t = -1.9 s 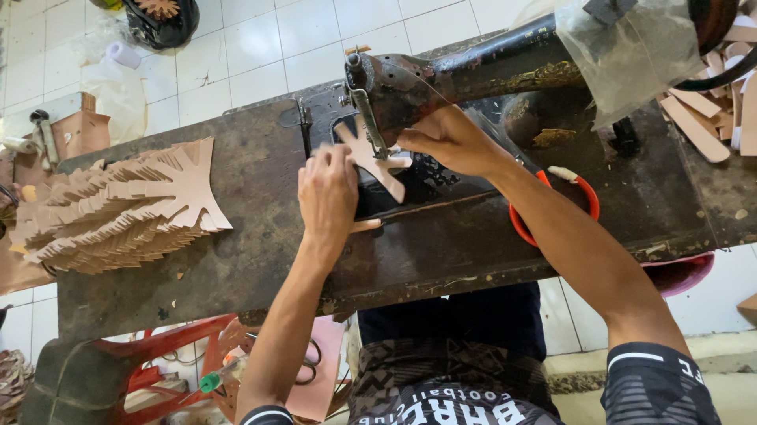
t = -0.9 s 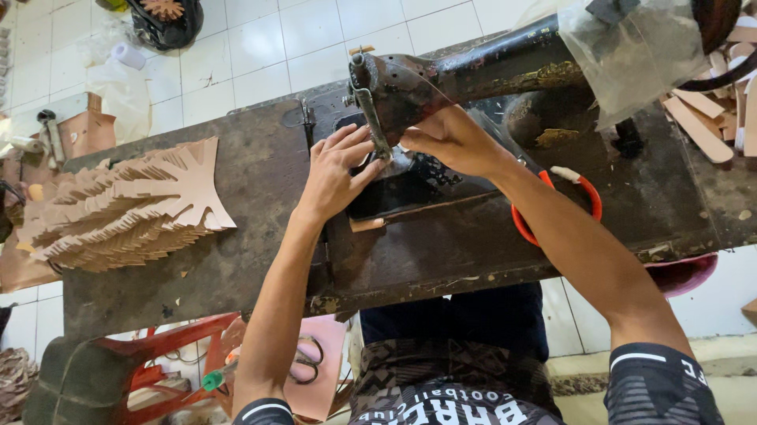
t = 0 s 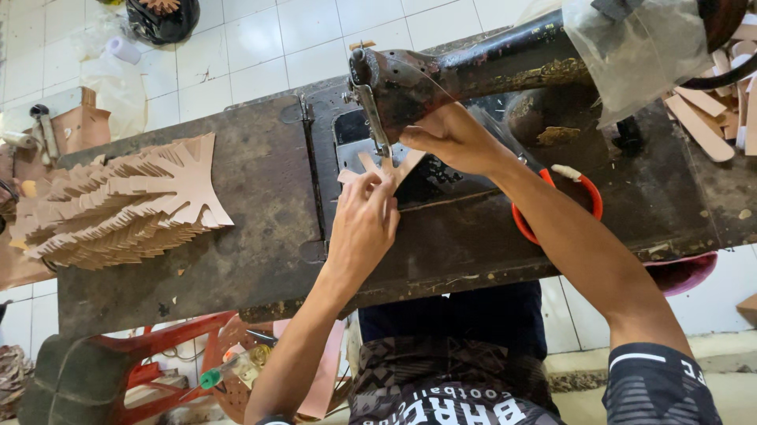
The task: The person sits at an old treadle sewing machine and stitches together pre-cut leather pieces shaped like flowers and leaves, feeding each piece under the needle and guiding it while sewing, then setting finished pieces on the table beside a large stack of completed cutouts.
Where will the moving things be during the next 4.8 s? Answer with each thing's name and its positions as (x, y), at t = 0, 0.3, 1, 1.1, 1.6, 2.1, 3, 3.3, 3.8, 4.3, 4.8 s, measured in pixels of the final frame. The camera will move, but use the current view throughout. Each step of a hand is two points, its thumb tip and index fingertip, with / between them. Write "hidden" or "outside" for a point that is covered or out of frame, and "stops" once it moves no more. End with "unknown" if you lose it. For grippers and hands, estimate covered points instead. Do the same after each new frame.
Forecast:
tan flower-shaped leather cutout: (378, 177) (378, 172) (371, 145) (371, 142) (380, 144) (373, 139) (343, 101) (343, 101) (343, 101) (343, 101) (363, 77)
tan flower-shaped leather cutout: (193, 182) (193, 182) (193, 182) (193, 182) (193, 182) (193, 182) (174, 176) (174, 187) (395, 213) (407, 216) (406, 199)
black sewing machine handwheel: (725, 28) (725, 28) (725, 28) (725, 28) (725, 28) (717, 5) hidden hidden outside stops
left hand: (394, 202)/(393, 181) (391, 200)/(391, 177) (357, 157)/(354, 150) (361, 153)/(356, 141) (385, 170)/(378, 137) (378, 164)/(376, 143) (182, 133)/(184, 124) (171, 121)/(152, 117) (372, 245)/(359, 251) (397, 212)/(387, 186) (396, 191)/(390, 181)
right hand: (403, 142)/(390, 122) (403, 141)/(391, 125) (404, 142)/(390, 120) (405, 140)/(391, 111) (412, 142)/(407, 120) outside (410, 223)/(406, 182) (413, 224)/(410, 184) (414, 222)/(417, 173) (422, 210)/(423, 176) (405, 106)/(404, 42)

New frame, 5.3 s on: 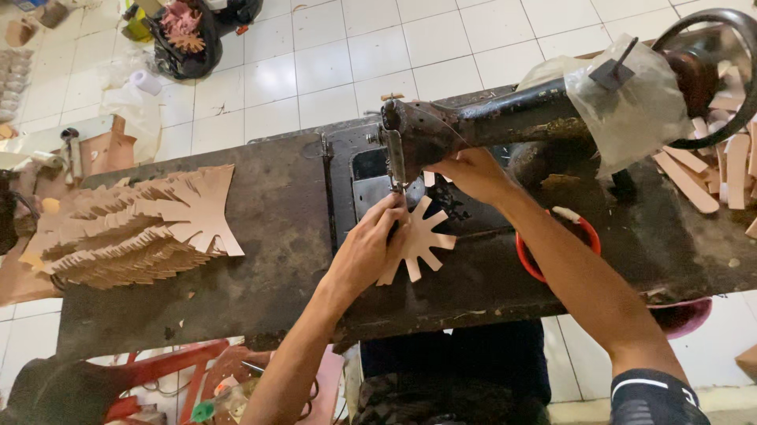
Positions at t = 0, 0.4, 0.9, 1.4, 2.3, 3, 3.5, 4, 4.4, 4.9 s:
tan flower-shaped leather cutout: (428, 169) (439, 177) (456, 168) (456, 167) (423, 99) hidden hidden hidden hidden hidden
tan flower-shaped leather cutout: (414, 237) (415, 228) (412, 223) (412, 223) (412, 223) (415, 214) (407, 212) (382, 192) (389, 178) (380, 165)
red-handled scissors: (539, 216) (539, 216) (535, 221) (489, 224) (529, 218) (547, 208) stops
left hand: (407, 226)/(403, 217) (406, 225)/(404, 213) (383, 200)/(381, 185) (391, 160)/(393, 161) (362, 150)/(348, 131) (435, 234)/(429, 214) (438, 231)/(426, 216) (384, 226)/(380, 209) (403, 205)/(390, 180) (395, 198)/(388, 180)
right hand: (428, 167)/(446, 181) (426, 169)/(452, 186) (527, 239)/(532, 196) (487, 247)/(506, 210) (522, 234)/(538, 194) (432, 167)/(427, 165) (428, 172)/(442, 185) (427, 175)/(427, 184) (426, 176)/(414, 168) (422, 178)/(411, 164)

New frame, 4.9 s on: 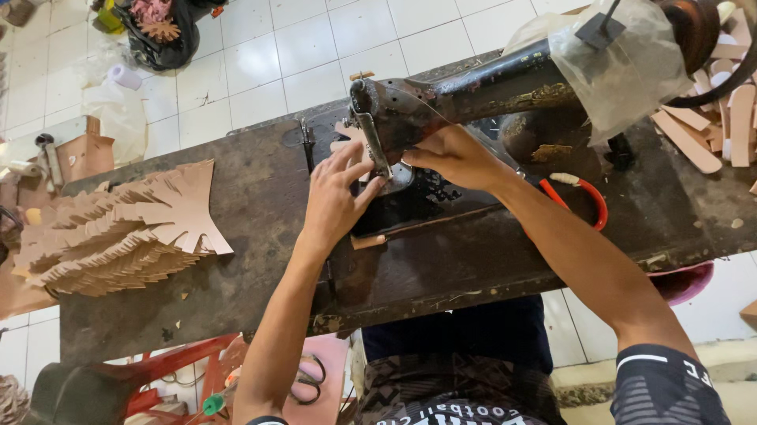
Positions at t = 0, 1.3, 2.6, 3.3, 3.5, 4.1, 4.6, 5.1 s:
tan flower-shaped leather cutout: (364, 148) (395, 206) (365, 178) (367, 156) (360, 149) (387, 212) (390, 207) (387, 206)
left hand: (380, 181)/(373, 163) (402, 241)/(412, 209) (362, 203)/(361, 177) (385, 185)/(382, 163) (382, 183)/(374, 166) (419, 234)/(393, 203) (407, 213)/(389, 196) (404, 215)/(391, 195)
right hand: (407, 159)/(394, 144) (405, 161)/(392, 134) (403, 162)/(390, 148) (402, 162)/(388, 138) (402, 164)/(387, 139) (400, 165)/(387, 135) (415, 138)/(430, 138) (410, 145)/(431, 143)

